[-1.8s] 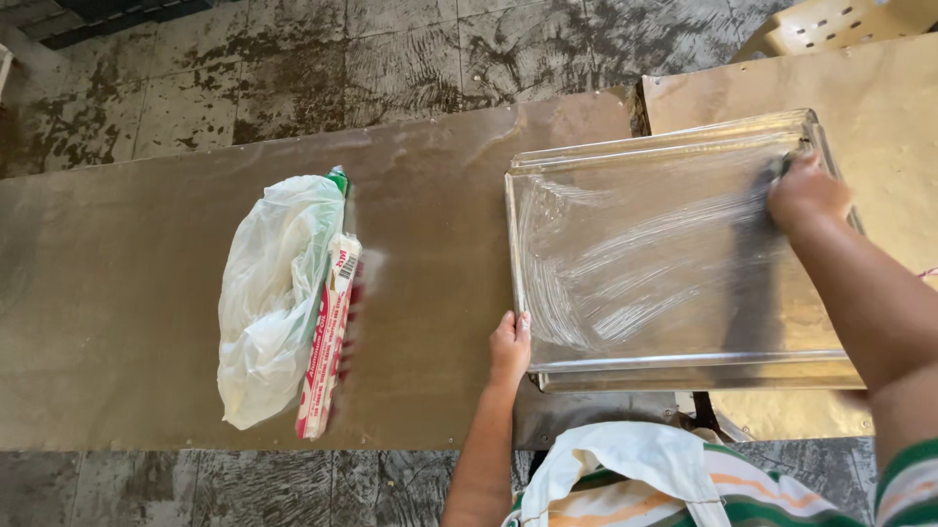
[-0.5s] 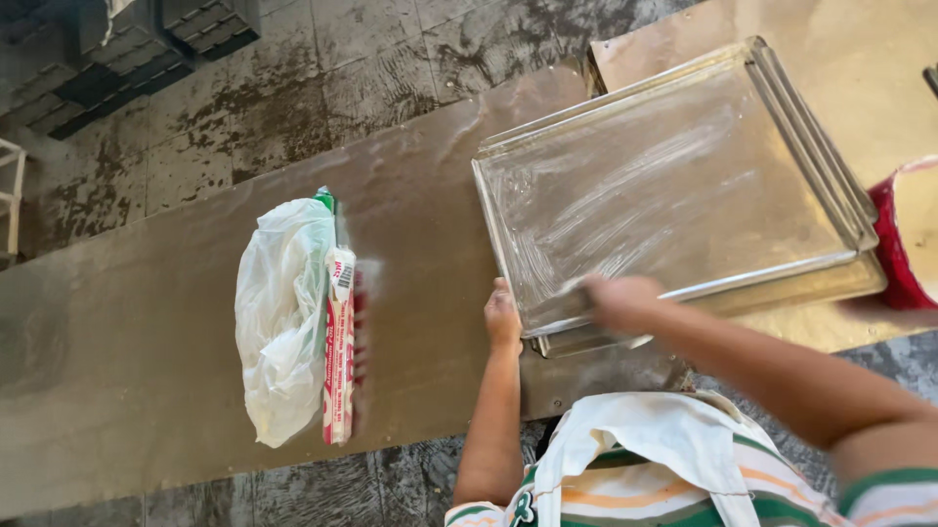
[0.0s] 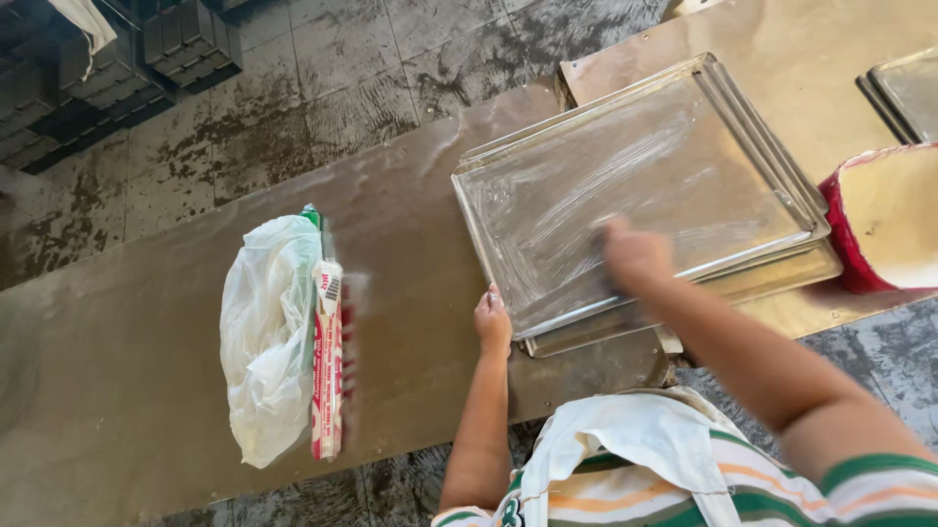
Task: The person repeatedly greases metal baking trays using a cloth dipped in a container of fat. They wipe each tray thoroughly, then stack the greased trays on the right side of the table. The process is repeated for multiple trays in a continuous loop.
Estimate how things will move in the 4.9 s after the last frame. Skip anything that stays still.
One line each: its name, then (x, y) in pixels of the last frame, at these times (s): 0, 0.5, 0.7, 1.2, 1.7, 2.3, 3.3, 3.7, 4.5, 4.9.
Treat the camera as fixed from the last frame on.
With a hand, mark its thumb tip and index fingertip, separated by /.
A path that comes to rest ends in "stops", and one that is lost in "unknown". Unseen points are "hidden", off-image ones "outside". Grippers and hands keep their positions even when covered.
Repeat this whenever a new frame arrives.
greasy cloth: (605, 228) (747, 134) (599, 160) (680, 82) (570, 252) (799, 202) outside outside (766, 252) (779, 260)
metal baking tray: (627, 202) (621, 199) (633, 192) (621, 199) (622, 199) (585, 235) outside outside outside outside
metal baking tray: hidden hidden hidden hidden hidden hidden (514, 221) (514, 221) (514, 221) (527, 203)
left hand: (493, 286)/(502, 291) (500, 289)/(501, 302) (495, 290)/(497, 304) (490, 295)/(489, 311) (477, 292)/(479, 303) (431, 312)/(435, 321) (867, 163)/(853, 177) (904, 186)/(885, 199) (584, 261)/(583, 258) (436, 326)/(419, 332)
right hand: (623, 233)/(630, 234) (727, 154)/(750, 142) (616, 167)/(618, 164) (664, 97)/(677, 103) (583, 267)/(594, 250) (804, 194)/(791, 201) outside outside (766, 263)/(787, 244) (778, 269)/(801, 252)

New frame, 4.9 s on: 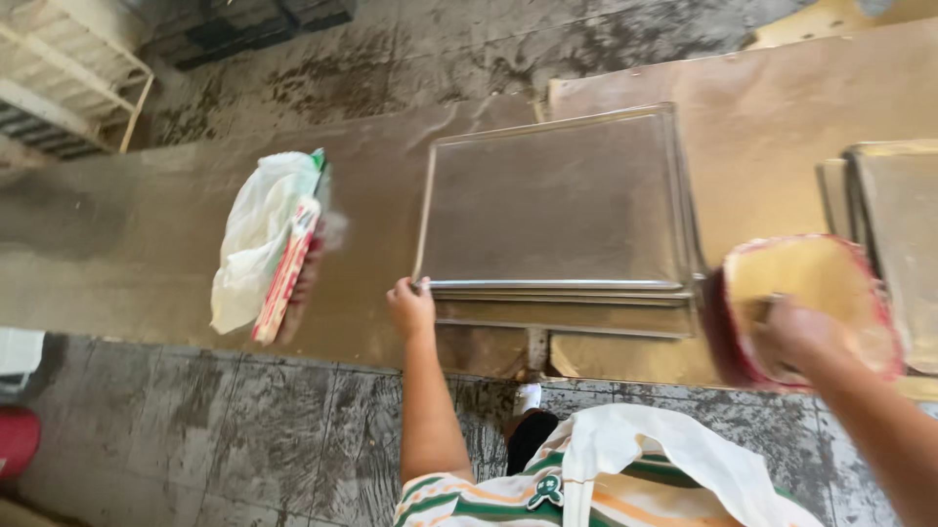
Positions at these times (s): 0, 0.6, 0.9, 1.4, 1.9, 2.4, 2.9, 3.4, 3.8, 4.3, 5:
greasy cloth: (762, 315) (580, 202) (489, 254) (532, 258) (469, 143) (732, 119) (496, 205) (668, 134) (537, 168) (680, 182) (467, 244)
metal baking tray: (550, 202) (626, 206) (620, 209) (625, 214) (605, 207) (620, 207) (635, 220) (633, 218) (640, 219) (619, 225) (591, 208)
left hand: (426, 280)/(411, 281) (470, 273)/(466, 287) (466, 276)/(471, 285) (468, 261)/(480, 274) (466, 257)/(462, 272) (475, 260)/(471, 278) (484, 267)/(483, 284) (491, 272)/(489, 287) (491, 274)/(493, 286) (481, 270)/(482, 286) (455, 253)/(464, 260)
right hand: (756, 322)/(787, 314) (578, 215)/(584, 212) (495, 262)/(519, 245) (560, 261)/(558, 250) (471, 154)/(489, 137) (691, 129)/(719, 114) (517, 207)/(521, 205) (663, 144)/(666, 147) (540, 173)/(560, 158) (693, 185)/(725, 174) (495, 251)/(501, 242)

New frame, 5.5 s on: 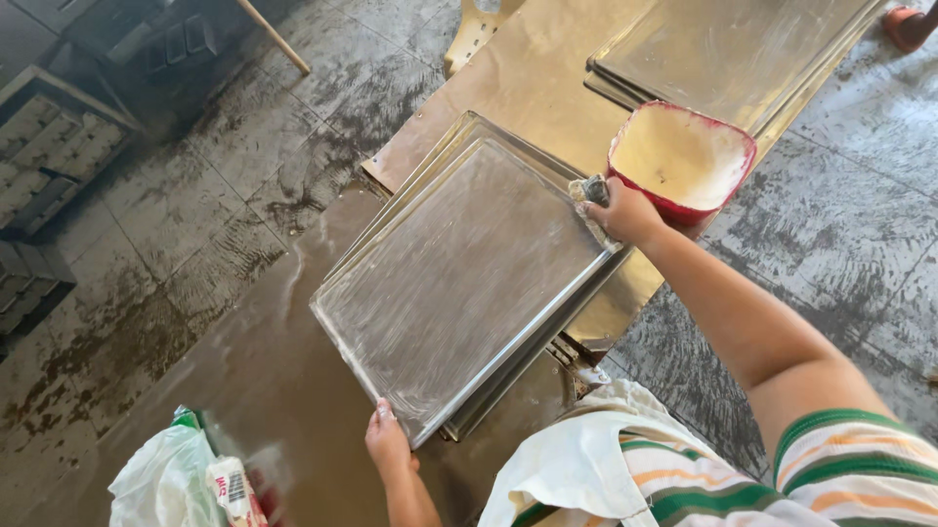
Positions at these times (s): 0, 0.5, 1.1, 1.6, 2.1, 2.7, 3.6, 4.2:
greasy cloth: (591, 193) (635, 175) (852, 99) (849, 71) (813, 172) (651, 203) (496, 225) (461, 281)
metal baking tray: (466, 290) (459, 276) (604, 176) (673, 61) (695, 31) (737, 41) stops
metal baking tray: hidden hidden (450, 284) (450, 284) (450, 284) (450, 284) (441, 289) (423, 312)
left hand: (383, 396)/(395, 399) (400, 400)/(412, 411) (531, 273)/(537, 281) (623, 138)/(622, 145) (654, 130)/(640, 132) (425, 393)/(413, 398) (383, 417)/(368, 416) (393, 427)/(370, 414)
right hand: (586, 201)/(605, 187) (635, 162)/(634, 162) (862, 86)/(851, 94) (870, 51)/(852, 56) (823, 158)/(799, 159) (651, 219)/(663, 201) (501, 237)/(501, 228) (466, 300)/(479, 275)

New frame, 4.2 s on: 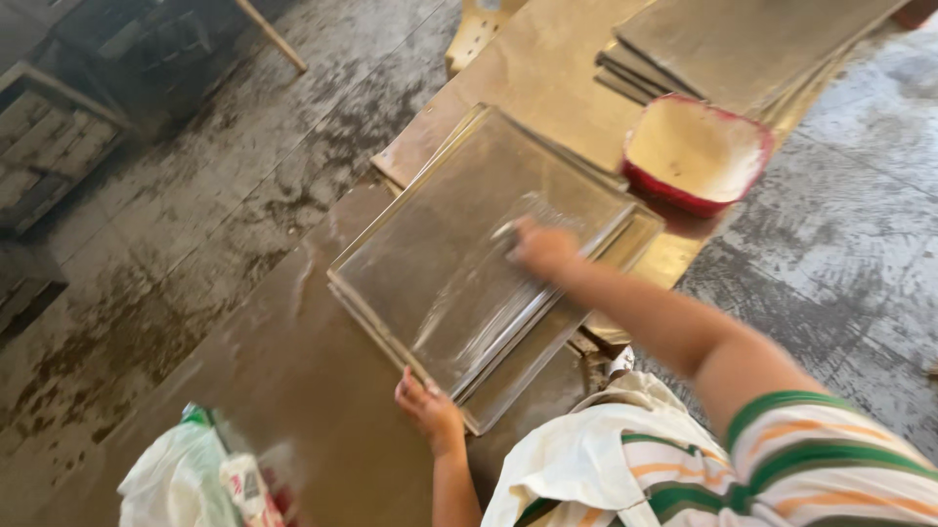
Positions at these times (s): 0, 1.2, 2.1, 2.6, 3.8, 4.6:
greasy cloth: (507, 236) (601, 153) (594, 98) (406, 279) (380, 238) (397, 321)
metal baking tray: (481, 252) (516, 203) (521, 198) (522, 206) (509, 213) (495, 207)
left hand: (429, 383)/(407, 368) (426, 307)/(433, 314) (445, 310)/(449, 314) (424, 324)/(432, 319) (429, 334)/(427, 340) (387, 348)/(412, 334)
right hand: (512, 254)/(525, 231) (607, 160)/(615, 155) (591, 112)/(596, 102) (420, 286)/(419, 273) (389, 245)/(391, 234) (415, 315)/(422, 304)

